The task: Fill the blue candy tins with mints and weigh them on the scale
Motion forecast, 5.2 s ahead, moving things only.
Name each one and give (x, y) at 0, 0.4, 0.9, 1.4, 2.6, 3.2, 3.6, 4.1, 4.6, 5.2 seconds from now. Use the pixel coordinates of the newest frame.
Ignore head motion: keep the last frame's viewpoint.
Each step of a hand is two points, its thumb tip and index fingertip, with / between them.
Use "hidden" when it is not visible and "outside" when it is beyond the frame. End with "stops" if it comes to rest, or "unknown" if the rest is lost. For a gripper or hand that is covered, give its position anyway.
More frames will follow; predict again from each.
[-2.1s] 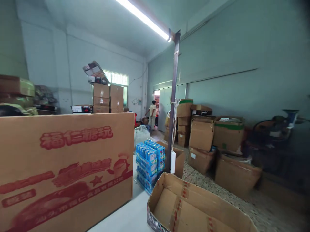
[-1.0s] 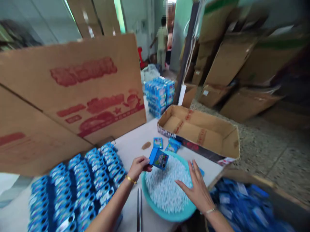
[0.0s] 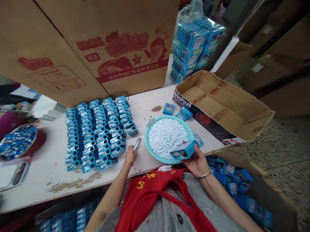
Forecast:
blue candy tin: (184, 151) (191, 159) (195, 142) (195, 137) (188, 136) (189, 135) (191, 135) (187, 134) (185, 135) (190, 133)
narrow metal scoop: (137, 145) (144, 151) (156, 140) (164, 137) (181, 131) (154, 136) (164, 138) (177, 132) (184, 128) (163, 137)
left hand: (135, 151)/(135, 148) (141, 157)/(141, 154) (156, 144)/(158, 141) (163, 141)/(163, 136) (173, 131)/(174, 131) (150, 138)/(151, 137) (165, 141)/(166, 138) (171, 135)/(172, 132) (176, 128)/(176, 131) (163, 140)/(165, 138)
right hand: (193, 144)/(184, 143) (198, 155)/(192, 151) (199, 143)/(195, 139) (197, 142)/(198, 137) (192, 142)/(190, 134) (192, 141)/(193, 134) (192, 141)/(195, 135) (192, 140)/(191, 132) (189, 140)/(187, 133) (191, 139)/(195, 133)

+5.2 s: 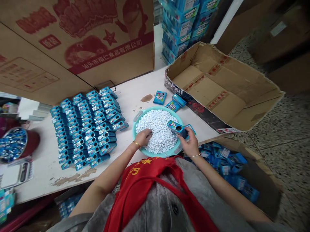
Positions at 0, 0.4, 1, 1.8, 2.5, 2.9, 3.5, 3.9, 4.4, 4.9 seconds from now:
blue candy tin: (177, 129) (180, 130) (170, 133) (179, 128) (172, 132) (170, 133) (123, 126) (121, 130) stops
narrow metal scoop: (151, 133) (153, 134) (164, 133) (151, 132) (159, 133) (165, 132) (121, 120) (118, 124) (138, 141) (154, 136)
blue candy tin: (190, 129) (190, 129) (190, 129) (190, 129) (190, 129) (190, 129) (190, 129) (188, 126) (203, 128) (199, 129)
left hand: (151, 136)/(153, 133) (147, 138)/(149, 134) (154, 134)/(155, 135) (152, 135)/(155, 131) (152, 135)/(154, 131) (154, 133)/(156, 135) (122, 133)/(119, 124) (118, 131)/(116, 128) (134, 144)/(135, 142) (153, 139)/(154, 136)
right hand: (178, 135)/(182, 128) (180, 136)/(183, 129) (174, 138)/(172, 130) (179, 135)/(184, 129) (177, 137)/(174, 128) (173, 138)/(172, 130) (179, 128)/(183, 121) (182, 139)/(183, 126) (212, 128)/(201, 124) (204, 133)/(204, 129)

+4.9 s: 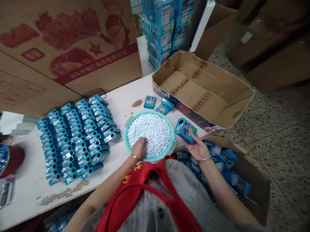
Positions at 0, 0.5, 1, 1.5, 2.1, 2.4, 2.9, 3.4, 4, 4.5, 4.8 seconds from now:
narrow metal scoop: (146, 141) (148, 136) (144, 138) (150, 136) (152, 138) (148, 137) (141, 136) (144, 138) (153, 137) (133, 138) (147, 137)
blue candy tin: (186, 131) (175, 135) (172, 134) (162, 135) (159, 137) (160, 137) (162, 138) (171, 135) (160, 137) (162, 137) (166, 133)
left hand: (146, 144)/(147, 141) (147, 141)/(148, 138) (142, 141)/(142, 137) (142, 139)/(145, 136) (143, 141)/(144, 145) (138, 139)/(140, 141) (139, 139)/(142, 138) (140, 141)/(141, 137) (142, 138)/(145, 139) (129, 141)/(132, 139) (147, 141)/(149, 137)
right hand: (191, 134)/(191, 130) (178, 140)/(181, 133) (174, 140)/(176, 133) (168, 141)/(164, 134) (166, 143)/(162, 135) (166, 143)/(162, 135) (166, 144)/(166, 136) (173, 142)/(174, 134) (167, 142)/(163, 134) (169, 142)/(166, 135) (168, 141)/(171, 134)

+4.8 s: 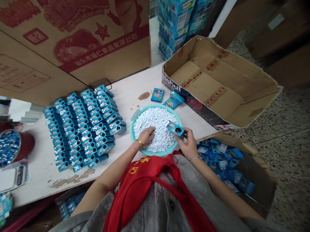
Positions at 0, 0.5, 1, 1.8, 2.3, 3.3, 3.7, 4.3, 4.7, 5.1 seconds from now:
narrow metal scoop: (153, 131) (155, 133) (162, 134) (154, 134) (159, 133) (149, 127) (112, 132) (117, 133) (135, 132) (144, 135)
blue candy tin: (175, 129) (171, 131) (168, 132) (179, 128) (169, 132) (148, 134) (116, 138) (116, 136) stops
blue candy tin: (157, 95) (157, 95) (157, 95) (157, 95) (157, 95) (157, 95) (157, 95) (153, 97) (160, 88) (171, 124)
left hand: (153, 135)/(155, 131) (148, 137)/(150, 133) (152, 135)/(153, 137) (150, 137)/(151, 133) (151, 136)/(153, 134) (146, 140)/(144, 133) (113, 140)/(110, 136) (116, 141)/(115, 135) (130, 137)/(132, 133) (142, 138)/(144, 137)
right hand: (176, 137)/(180, 130) (176, 138)/(175, 129) (174, 139)/(171, 130) (179, 135)/(184, 129) (175, 138)/(172, 129) (163, 135)/(165, 121) (174, 105)/(173, 99) (149, 98)/(158, 91) (158, 91)/(164, 80) (170, 120)/(175, 112)

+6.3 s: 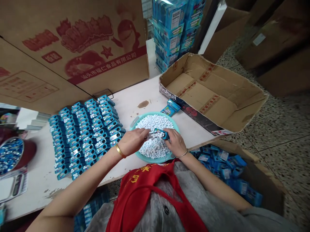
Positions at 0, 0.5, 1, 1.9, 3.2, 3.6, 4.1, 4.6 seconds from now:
narrow metal scoop: (154, 135) (154, 133) (150, 139) (155, 135) (150, 136) (155, 134) (137, 137) (149, 138)
blue candy tin: (161, 134) (160, 134) (168, 134) (161, 135) (169, 132) (161, 134) (167, 133) (172, 130)
left hand: (146, 138)/(150, 134) (145, 134)/(148, 135) (149, 143)/(150, 141) (146, 137)/(147, 136) (145, 141)/(146, 137) (146, 136)/(148, 136) (133, 139)/(135, 139) (150, 142)/(152, 138)
right hand: (167, 139)/(162, 131) (165, 138)/(161, 131) (168, 131)/(172, 128) (165, 140)/(161, 132) (168, 136)/(171, 129) (164, 139)/(162, 130) (166, 137)/(168, 129) (170, 136)/(176, 128)

